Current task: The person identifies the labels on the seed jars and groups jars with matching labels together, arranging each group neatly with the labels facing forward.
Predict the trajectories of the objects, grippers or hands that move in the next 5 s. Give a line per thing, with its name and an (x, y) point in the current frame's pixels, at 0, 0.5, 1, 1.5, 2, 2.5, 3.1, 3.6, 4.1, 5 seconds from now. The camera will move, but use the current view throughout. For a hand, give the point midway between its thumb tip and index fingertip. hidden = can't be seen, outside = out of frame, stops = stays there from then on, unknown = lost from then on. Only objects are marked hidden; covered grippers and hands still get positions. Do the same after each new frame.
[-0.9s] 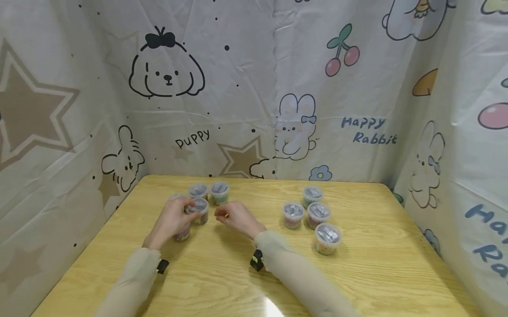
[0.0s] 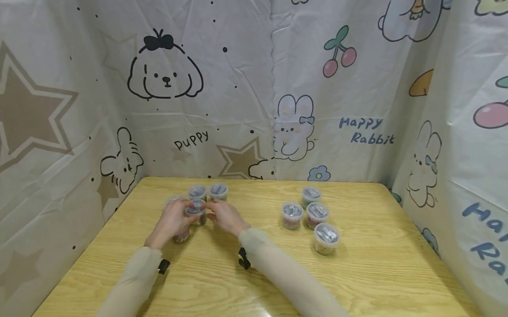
clear lidded seed jar with orange-green label: (196, 211) (199, 213) (211, 208) (228, 205) (240, 204) (244, 202) (250, 201) stops
left hand: (198, 210) (202, 212) (214, 207) (229, 201) (237, 198) (242, 197) (246, 195) stops
right hand: (205, 211) (208, 212) (219, 207) (236, 200) (247, 197) (249, 197) (254, 195) stops

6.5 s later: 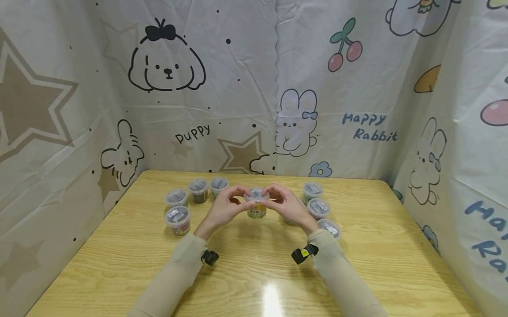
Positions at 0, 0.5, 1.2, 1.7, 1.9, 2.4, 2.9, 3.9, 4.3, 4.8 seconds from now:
clear lidded seed jar with orange-green label: (256, 203) (256, 200) (254, 206) (259, 206) (263, 208) (269, 209) (276, 213) (293, 230) stops
right hand: (261, 198) (260, 197) (261, 200) (265, 204) (268, 207) (274, 210) (281, 215) (300, 233) stops

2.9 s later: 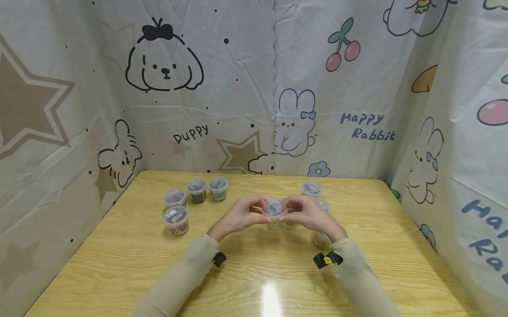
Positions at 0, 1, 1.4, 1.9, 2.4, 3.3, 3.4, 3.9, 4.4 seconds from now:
clear lidded seed jar with orange-green label: (275, 213) (291, 230) (294, 229) (295, 231) stops
left hand: (267, 216) (283, 232) (286, 232) (286, 231) (286, 232) (259, 218) (254, 217) (235, 217) (218, 213)
right hand: (280, 215) (298, 232) (301, 234) (300, 234) (298, 232) (269, 217) (265, 217) (248, 219) (239, 221)

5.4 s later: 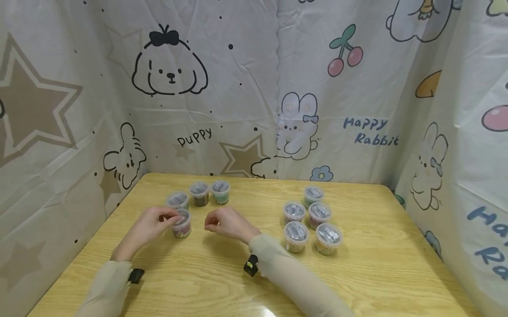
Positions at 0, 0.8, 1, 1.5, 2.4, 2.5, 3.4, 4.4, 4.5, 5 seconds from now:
clear lidded seed jar with purple label: (181, 224) (180, 223) (180, 223) (184, 223) (207, 222) (212, 221) (237, 211) (246, 212) (248, 212) (251, 214)
left hand: (183, 217) (178, 223) (179, 223) (181, 226) (203, 223) (206, 222) (233, 211) (241, 205) (241, 206) (245, 207)
right hand: (207, 225) (193, 220) (190, 219) (192, 221) (214, 220) (217, 219) (243, 209) (251, 205) (252, 205) (258, 208)

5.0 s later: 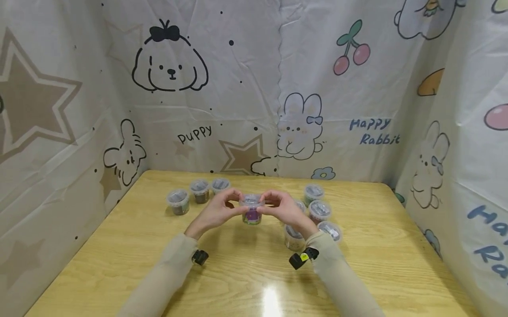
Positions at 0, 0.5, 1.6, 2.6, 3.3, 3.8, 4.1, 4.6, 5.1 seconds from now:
clear lidded seed jar with purple label: (252, 210) (251, 207) (257, 205) (256, 207) (260, 206) (262, 204) (266, 205) stops
left hand: (245, 204) (247, 203) (251, 201) (252, 199) (255, 202) (260, 202) (263, 205) (264, 208) (264, 210)
right hand: (258, 205) (254, 205) (260, 202) (262, 201) (267, 200) (269, 201) (271, 203) (273, 205) (273, 207)

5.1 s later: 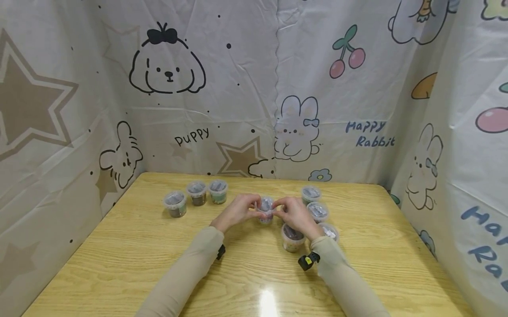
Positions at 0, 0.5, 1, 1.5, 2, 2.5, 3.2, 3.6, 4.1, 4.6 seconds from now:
left hand: (262, 212) (263, 213) (263, 213) (263, 213) (259, 209) (238, 209) (207, 201) (189, 197) (183, 200) (184, 202)
right hand: (270, 209) (273, 208) (274, 208) (272, 208) (269, 206) (257, 207) (238, 210) (228, 210) (215, 213) (196, 208)

